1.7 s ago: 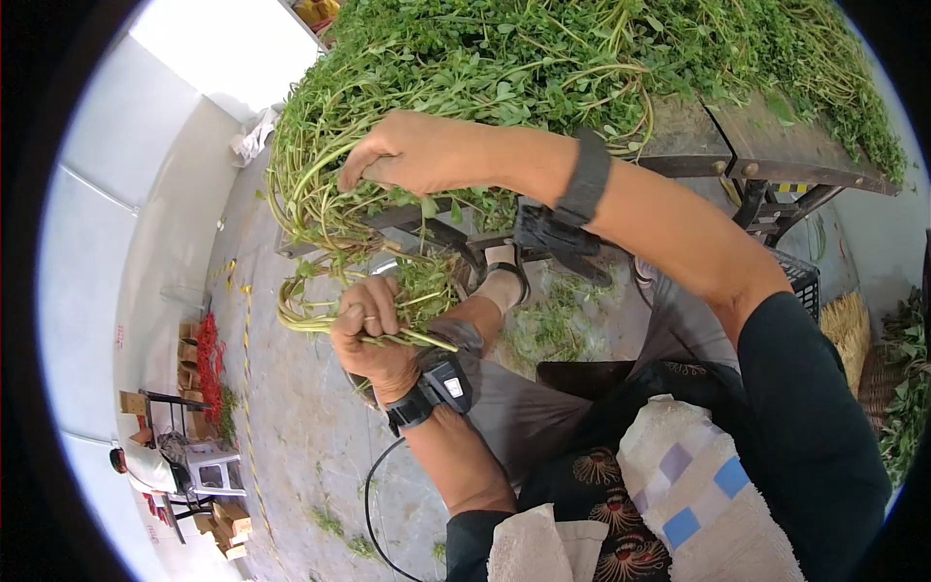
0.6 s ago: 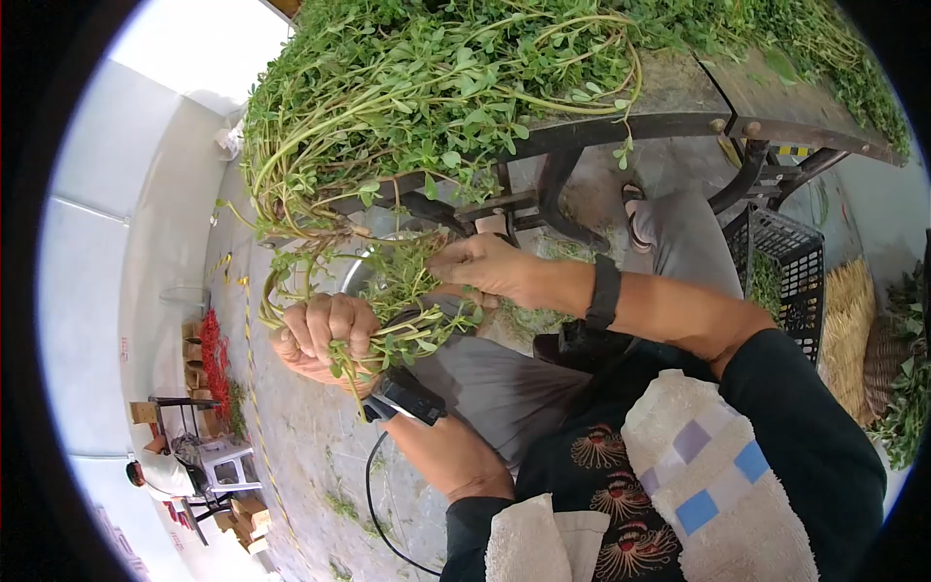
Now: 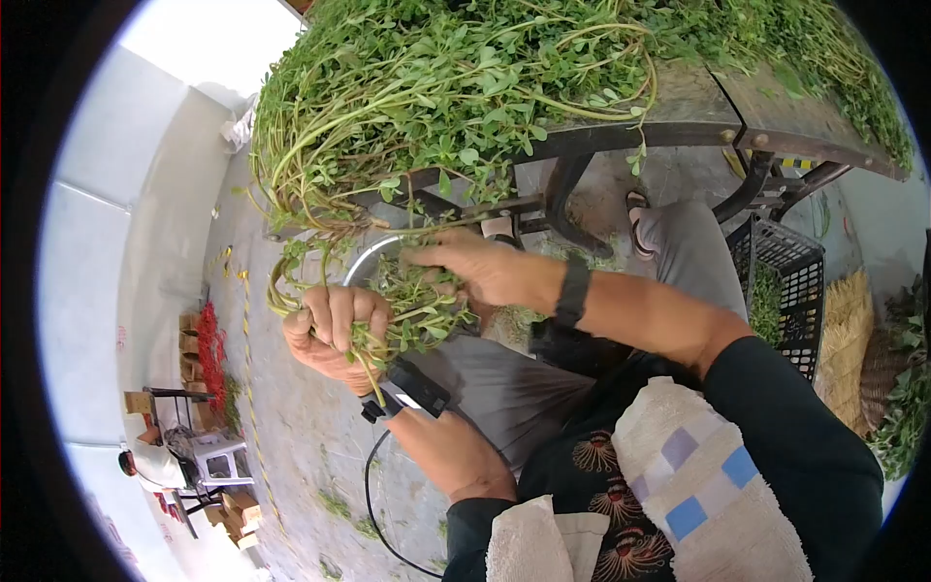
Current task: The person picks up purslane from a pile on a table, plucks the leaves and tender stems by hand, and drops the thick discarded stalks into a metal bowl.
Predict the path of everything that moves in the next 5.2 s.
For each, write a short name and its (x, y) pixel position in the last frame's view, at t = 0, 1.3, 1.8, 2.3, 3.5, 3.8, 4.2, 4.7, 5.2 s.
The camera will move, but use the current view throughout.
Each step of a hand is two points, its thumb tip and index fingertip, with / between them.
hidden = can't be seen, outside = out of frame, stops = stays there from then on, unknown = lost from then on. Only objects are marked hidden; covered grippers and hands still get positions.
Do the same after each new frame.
coiled bunch of purslane stalks: (364, 303) (397, 275) (380, 276) (355, 276) (341, 261) (342, 259) (342, 275) (354, 272) (372, 272)
left hand: (295, 319)/(322, 341) (375, 245)/(405, 255) (444, 272)/(437, 238) (376, 236)/(389, 238) (373, 230)/(380, 227) (380, 231)/(385, 227) (314, 248)/(346, 231) (334, 238)/(347, 242) (347, 230)/(366, 232)
right hand: (406, 249)/(410, 262) (465, 229)/(447, 230) (443, 199)/(436, 207) (402, 250)/(408, 238) (345, 222)/(380, 238) (315, 206)/(324, 185) (350, 233)/(359, 220) (421, 338)/(443, 316) (407, 232)/(413, 216)

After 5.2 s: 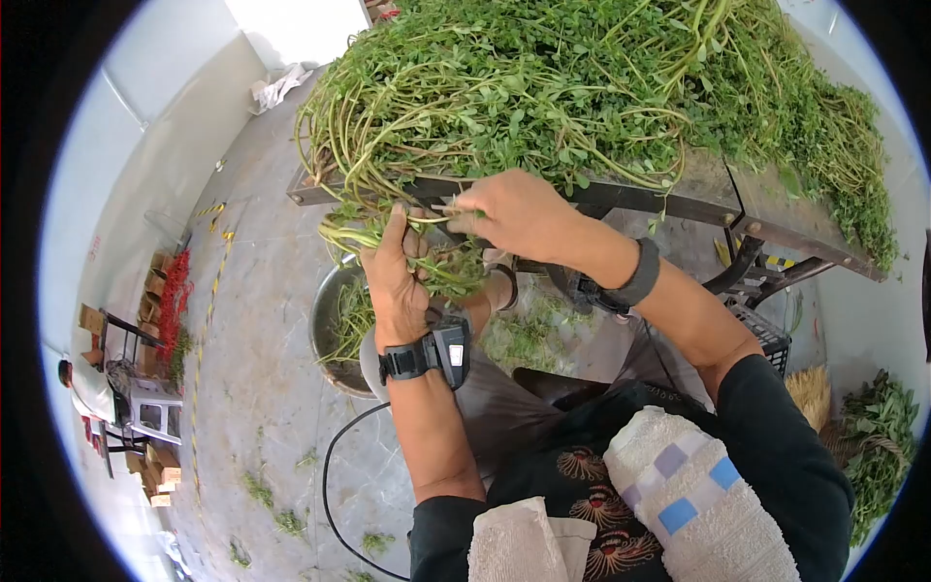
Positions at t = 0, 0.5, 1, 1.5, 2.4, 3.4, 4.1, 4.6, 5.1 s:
coiled bunch of purslane stalks: (410, 250) (441, 262) (444, 260) (446, 263) (435, 247) (433, 248) (426, 237) (428, 241) (408, 239)
left hand: (398, 206)/(413, 214) (388, 207)/(404, 213) (385, 214)/(403, 211) (386, 209)/(400, 206) (397, 204)/(420, 196) (376, 212)/(389, 215) (379, 210)/(402, 201) (398, 201)/(419, 207) (388, 201)/(409, 209)
right hand: (460, 223)/(464, 213) (504, 203)/(508, 223) (502, 270)/(506, 258) (511, 282)/(519, 271) (500, 264)/(501, 249) (517, 315)/(514, 304) (480, 256)/(489, 240) (521, 192)/(527, 187) (434, 137)/(449, 122)

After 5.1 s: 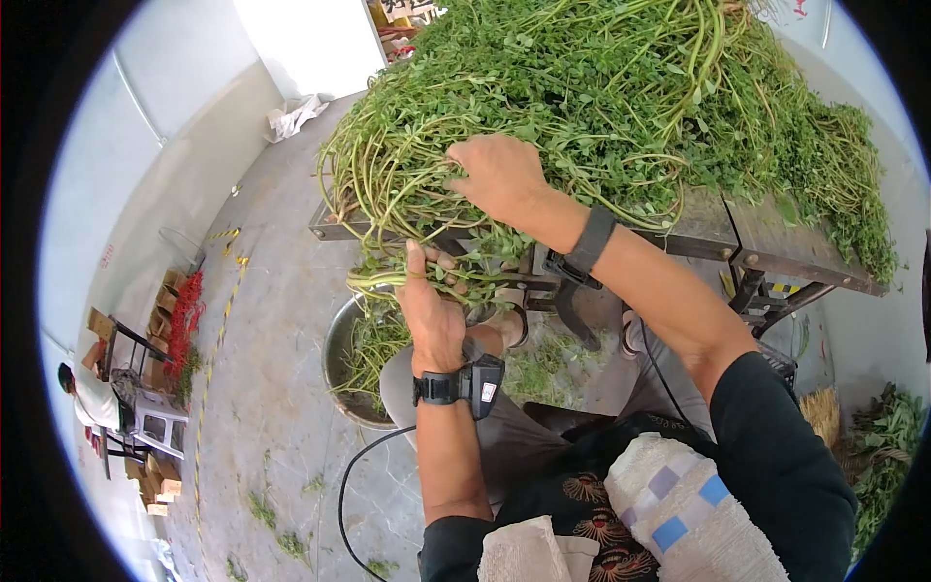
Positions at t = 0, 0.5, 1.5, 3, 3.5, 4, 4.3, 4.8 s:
coiled bunch of purslane stalks: (429, 278) (431, 284) (459, 291) (443, 291) (456, 290) (461, 314) stops
long leafy bunch of purslane: hidden hidden hidden hidden hidden (392, 189) (392, 189) (355, 213)
left hand: (411, 243)/(430, 251) (407, 243)/(425, 251) (420, 242)/(431, 288) (512, 279)/(509, 278) (535, 345)/(529, 323) (393, 230)/(348, 239) (349, 245)/(363, 246) (358, 234)/(367, 243)
right hand: (453, 184)/(466, 170) (491, 286)/(501, 279) (533, 294)/(527, 270) (691, 310)/(687, 276) (506, 306)/(490, 288) (521, 335)/(502, 327) (511, 339)/(493, 331) (511, 340)/(494, 329)

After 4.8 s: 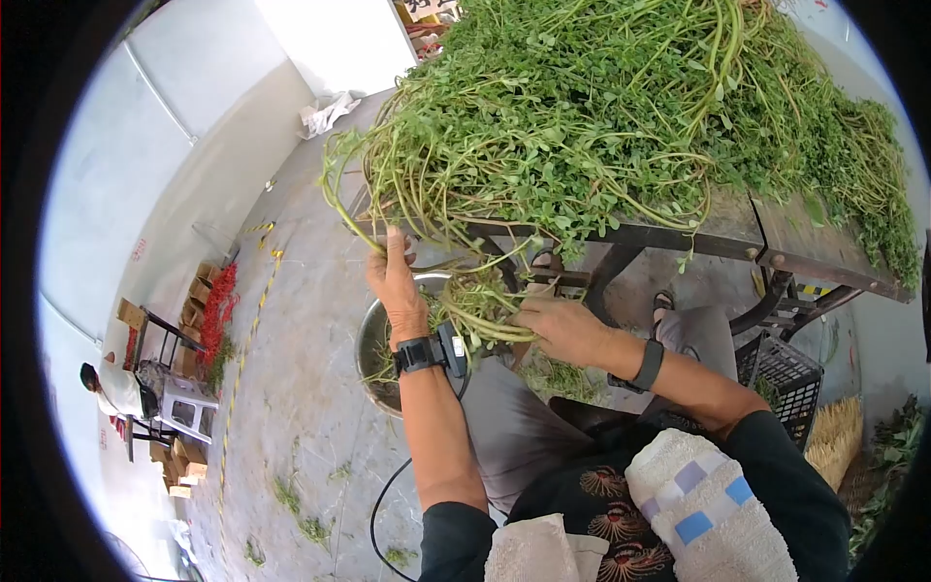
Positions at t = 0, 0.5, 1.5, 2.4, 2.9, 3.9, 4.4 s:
coiled bunch of purslane stalks: (483, 310) (496, 302) (524, 311) (601, 336) stops
long leafy bunch of purslane: (386, 211) (401, 197) (447, 185) (502, 194) stops
left hand: (389, 231)/(397, 239) (439, 223)/(402, 215) (481, 223)/(477, 214) (543, 262)/(529, 246) (530, 259)/(529, 256) (532, 252)/(535, 267) (533, 253)/(535, 268)
right hand: (536, 335)/(520, 324) (547, 334)/(535, 322) (562, 352)/(551, 332) (553, 202)/(538, 203) (611, 215)/(592, 219) (571, 274)/(574, 270) (576, 305)/(574, 294)

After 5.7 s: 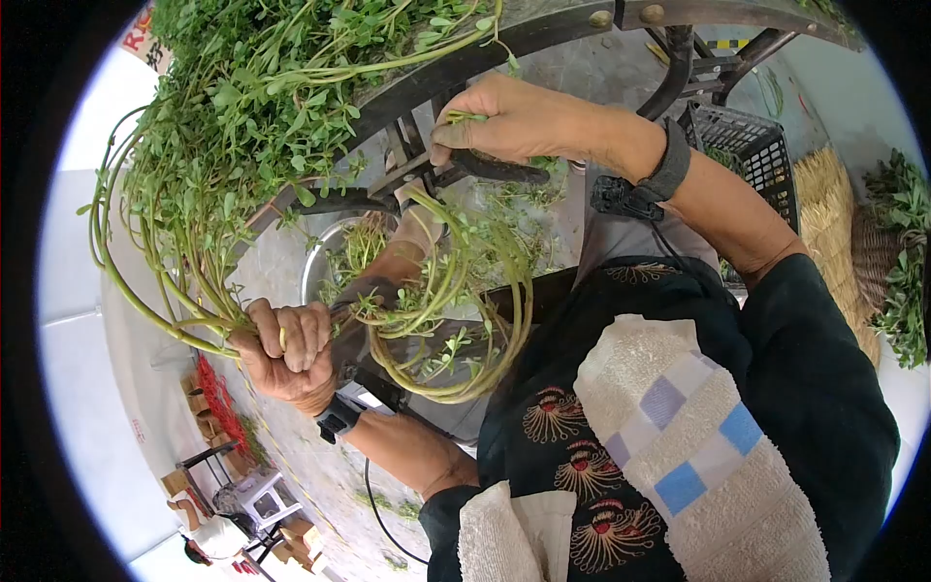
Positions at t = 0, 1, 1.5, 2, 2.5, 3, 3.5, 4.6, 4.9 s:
long leafy bunch of purslane: (167, 276) (247, 231) (244, 235) (246, 223) (263, 218) (237, 231) (240, 230) (264, 231) (265, 187)
left hand: (232, 338)/(270, 351) (349, 276)/(359, 279) (340, 273)/(350, 263) (338, 266)/(356, 268) (389, 266)/(380, 248) (354, 267)/(339, 245) (373, 270)/(369, 264) (380, 301)/(380, 272) (467, 345)/(463, 291)
right hand: (436, 143)/(444, 161) (355, 193)/(340, 174) (385, 251)/(388, 225) (359, 80)/(373, 108) (274, 231)/(287, 240) (305, 217)/(313, 220) (348, 157)/(324, 163) (424, 86)/(419, 112) (345, 41)/(352, 93)

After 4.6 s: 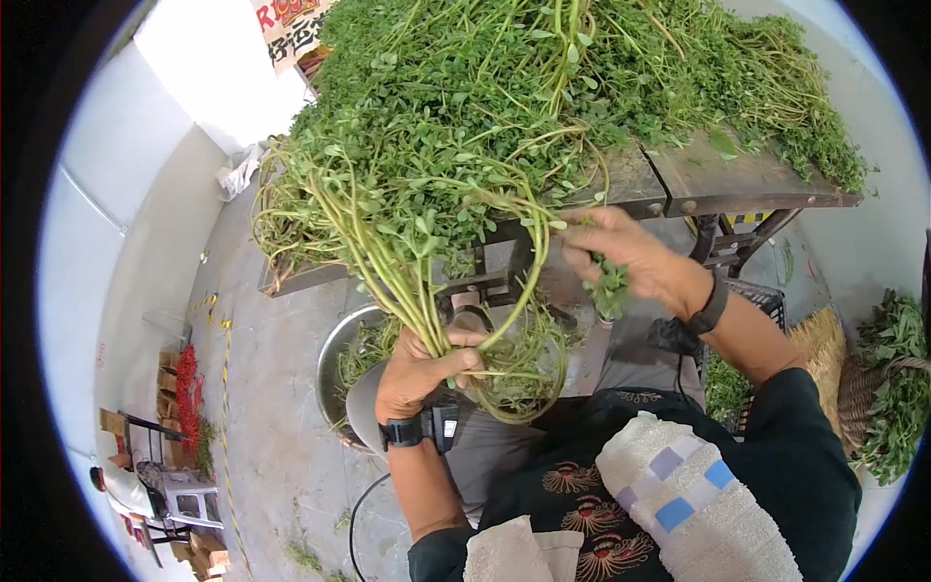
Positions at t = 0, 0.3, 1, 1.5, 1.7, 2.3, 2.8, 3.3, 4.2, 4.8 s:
long leafy bunch of purslane: (407, 269) (483, 244) (545, 171) (449, 202) (460, 201) (461, 196) (470, 195) (478, 201) (460, 197) (468, 200)
left hand: (475, 353)/(478, 335) (543, 387)/(546, 356) (549, 265)/(543, 262) (431, 278)/(438, 284) (445, 275)/(448, 284) (460, 266)/(466, 274) (484, 274)/(481, 277) (492, 288)/(491, 281) (469, 272)/(469, 277) (477, 273)/(480, 282)
right hand: (563, 231)/(550, 243) (595, 218)/(566, 229) (551, 145)/(557, 170) (576, 203)/(564, 200) (527, 226)/(524, 237) (529, 255)/(541, 235) (515, 236)/(515, 216) (519, 286)/(521, 269) (566, 258)/(561, 242) (525, 287)/(528, 266)

